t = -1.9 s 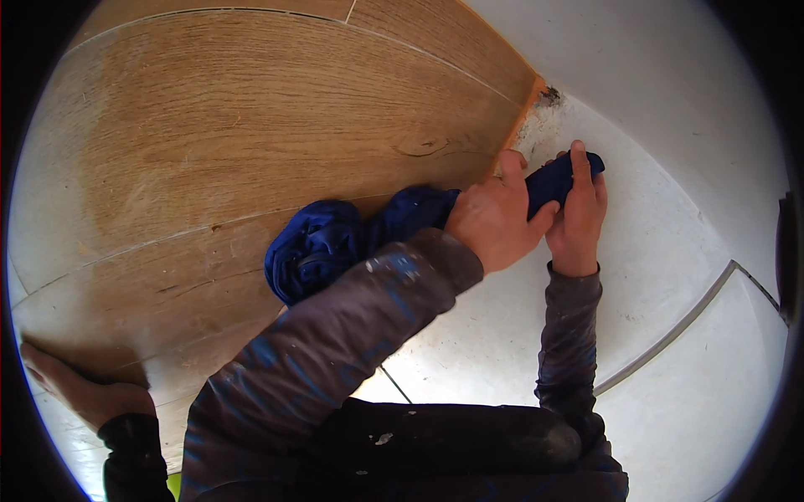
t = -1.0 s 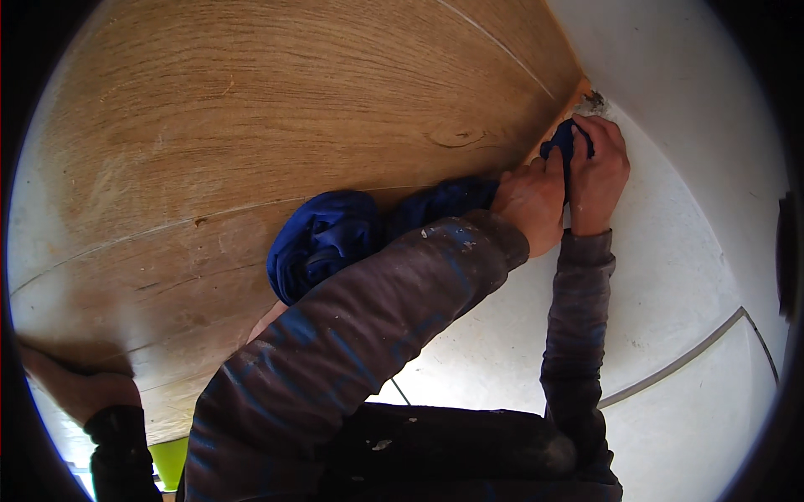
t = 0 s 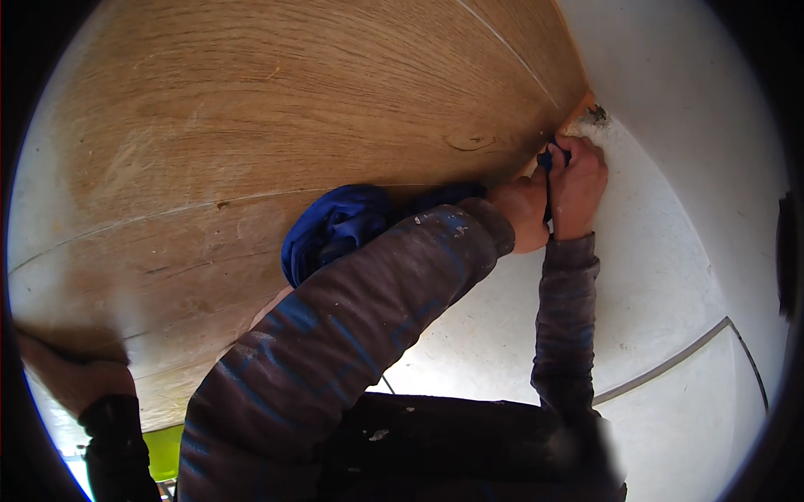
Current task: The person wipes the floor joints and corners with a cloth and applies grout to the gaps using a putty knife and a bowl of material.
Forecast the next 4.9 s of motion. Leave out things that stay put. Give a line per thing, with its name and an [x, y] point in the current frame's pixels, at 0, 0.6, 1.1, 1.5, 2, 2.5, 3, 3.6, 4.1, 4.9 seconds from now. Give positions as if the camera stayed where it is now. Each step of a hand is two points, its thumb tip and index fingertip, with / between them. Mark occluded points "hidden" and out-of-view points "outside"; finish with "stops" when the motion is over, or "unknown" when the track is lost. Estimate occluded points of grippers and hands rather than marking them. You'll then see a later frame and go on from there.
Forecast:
dark blue cloth: [383, 211] [384, 224] [438, 266] [413, 252] [353, 207] [298, 232] [462, 308] [403, 140] [398, 204] [356, 162]
left hand: [538, 220]/[537, 178] [453, 304]/[463, 270] [446, 311]/[461, 260] [454, 210]/[478, 136] [464, 199]/[485, 143] [461, 334]/[509, 246] [216, 336]/[257, 274] unknown
right hand: [556, 148]/[559, 142] [502, 245]/[504, 241] [459, 316]/[492, 265] [535, 159]/[560, 162] [473, 130]/[508, 133] [362, 293]/[366, 292] [545, 284]/[536, 272] [521, 65]/[549, 80] outside [428, 237]/[423, 223]

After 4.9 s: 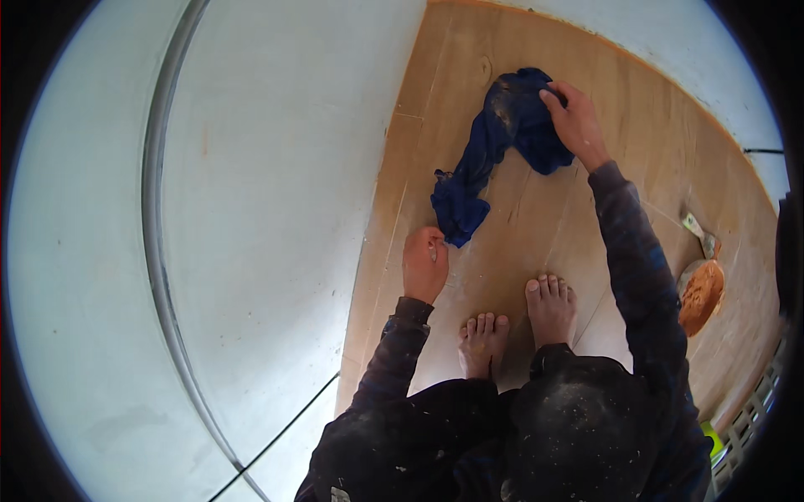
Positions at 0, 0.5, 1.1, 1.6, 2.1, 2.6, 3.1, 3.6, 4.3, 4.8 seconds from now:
dark blue cloth: [500, 132] [459, 152] [446, 230] [495, 257] [643, 354] [660, 359] hidden [692, 157] [707, 157] [699, 155]
left hand: [440, 241]/[436, 231] [412, 255]/[412, 247] [374, 235]/[371, 228] [474, 256]/[493, 235] [621, 318]/[635, 318] [621, 312]/[624, 311] unknown
right hand: [540, 91]/[548, 86] [422, 80]/[436, 68] [401, 284]/[394, 275] [519, 214]/[502, 198] [695, 375]/[695, 363] [704, 384]/[715, 369] unknown

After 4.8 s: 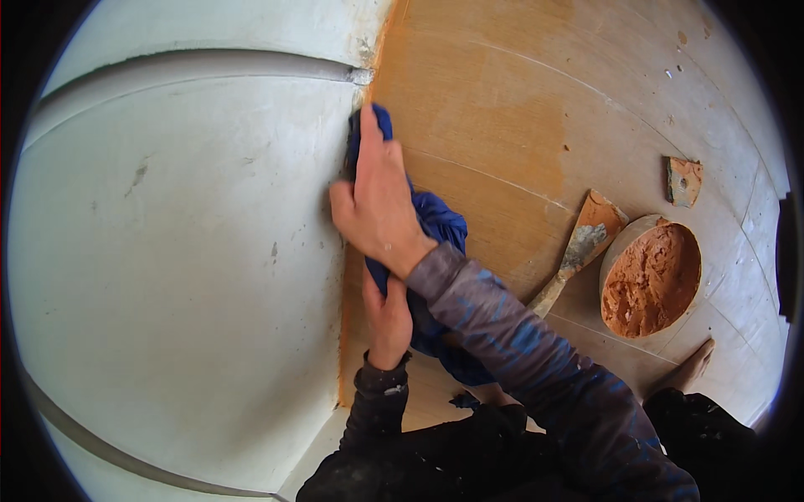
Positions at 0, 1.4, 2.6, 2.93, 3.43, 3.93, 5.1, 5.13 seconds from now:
dark blue cloth: [430, 238] [470, 246] [508, 205] [584, 334] outside hidden hidden hidden
left hand: [391, 270]/[383, 243] [474, 281]/[454, 251] [495, 238]/[477, 206] [480, 422]/[326, 345] unknown
right hand: [348, 185]/[379, 115] [479, 142]/[504, 117] [477, 61]/[468, 50] [671, 143]/[626, 65] unknown

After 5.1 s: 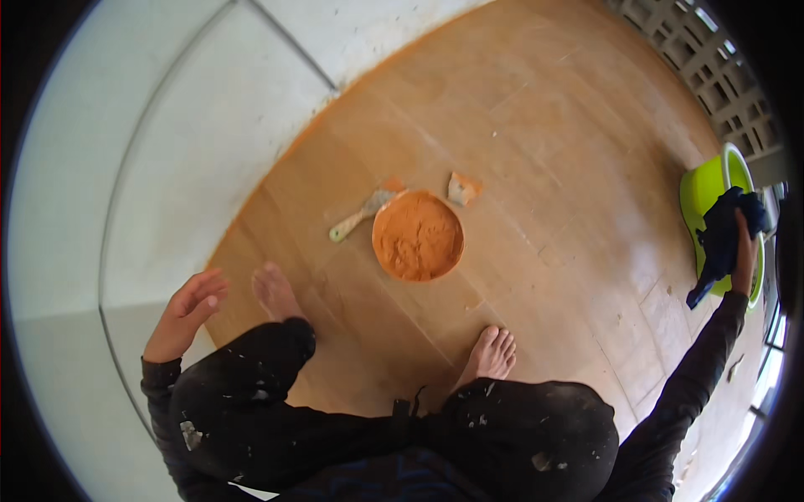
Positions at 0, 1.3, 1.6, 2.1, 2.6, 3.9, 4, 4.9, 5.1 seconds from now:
dark blue cloth: [722, 236] [627, 257] stops
bowl of orange grout: [418, 236] [418, 236] [418, 236] [405, 281] [409, 286] [308, 346] [301, 348] [300, 345] [293, 344]
putty knife with green handle: [368, 211] [368, 211] [368, 211] [369, 226] [355, 190] [322, 366] [325, 377] [338, 388] [330, 367]
left hand: [212, 300]/[218, 276] [245, 473]/[278, 459] [333, 367]/[339, 353] [395, 302]/[390, 297] [399, 304]/[392, 301] [285, 354]/[309, 325] [282, 358]/[305, 328] [282, 353]/[301, 328] [278, 359]/[295, 332]
right hand: [740, 219]/[744, 215] [493, 194]/[491, 185] [467, 225]/[468, 227] [379, 226]/[370, 213] [370, 200]/[361, 186] [376, 366]/[351, 356] [378, 372]/[351, 365] [396, 372]/[359, 371] [385, 370]/[359, 360]

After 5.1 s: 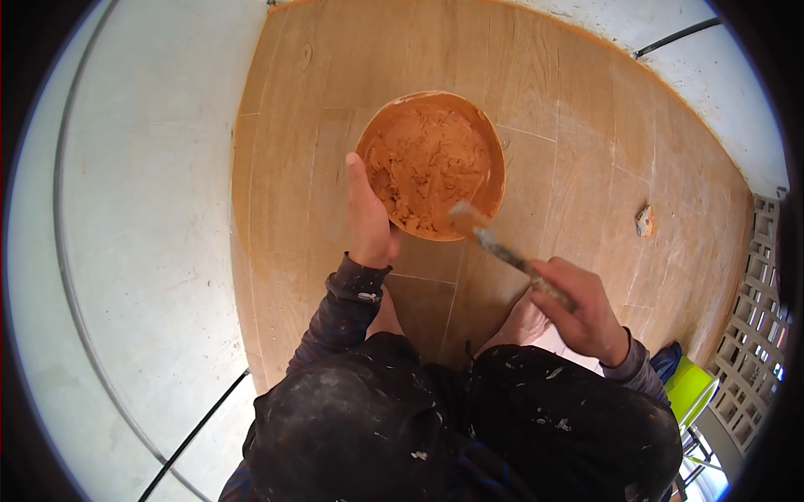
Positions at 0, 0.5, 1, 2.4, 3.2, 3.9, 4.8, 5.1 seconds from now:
bowl of orange grout: [430, 166] [429, 166] [278, 316] [323, 234] stops
putty knife with green handle: [500, 251] [474, 254] [408, 164] [390, 198] [389, 173] [382, 165] [395, 157] [392, 155]
left hand: [349, 157]/[390, 143] [352, 157]/[379, 142] [251, 312]/[270, 284] [258, 313]/[233, 311] [251, 218]/[225, 211] [241, 193]/[233, 193] [248, 187]/[234, 183] [255, 190]/[254, 189]
right hand: [536, 300]/[520, 267] [511, 299]/[496, 270] [426, 193]/[399, 198] [385, 230]/[375, 217] [395, 216]/[380, 206] [390, 221]/[385, 213] [403, 213]/[402, 207] [395, 209]/[396, 205]

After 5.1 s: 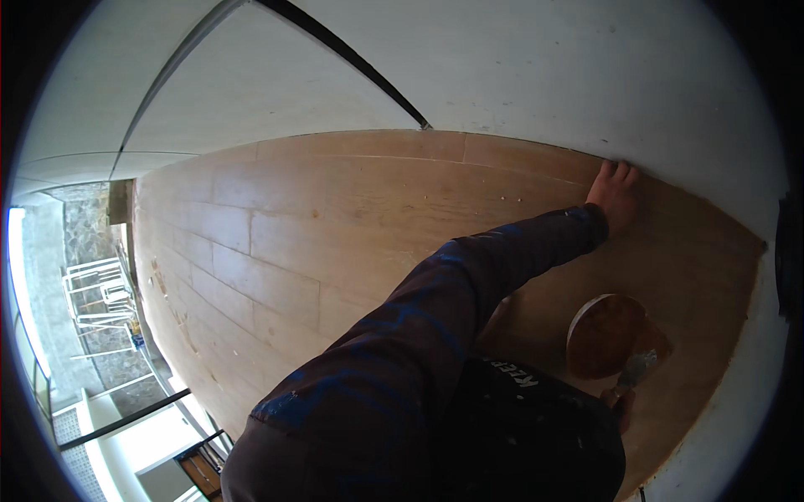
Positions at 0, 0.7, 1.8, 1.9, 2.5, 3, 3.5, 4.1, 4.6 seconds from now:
putty knife with green handle: [636, 370] [675, 382] [683, 293] [684, 285] [688, 291] [689, 297] [690, 292] [691, 246] [693, 236]
left hand: [631, 205]/[626, 194] [646, 218]/[642, 206] [599, 192]/[603, 192] [613, 201]/[620, 202] [661, 199]/[676, 190] [668, 205]/[682, 193] [667, 206]/[674, 189] [645, 194]/[655, 185] [641, 193]/[652, 185]
right hand: [611, 394]/[613, 394] [655, 402]/[657, 392] [676, 322]/[671, 307] [678, 314]/[673, 299] [683, 315]/[680, 299] [683, 321]/[680, 305] [684, 317]/[681, 301] [686, 275]/[692, 262] [688, 264]/[693, 252]

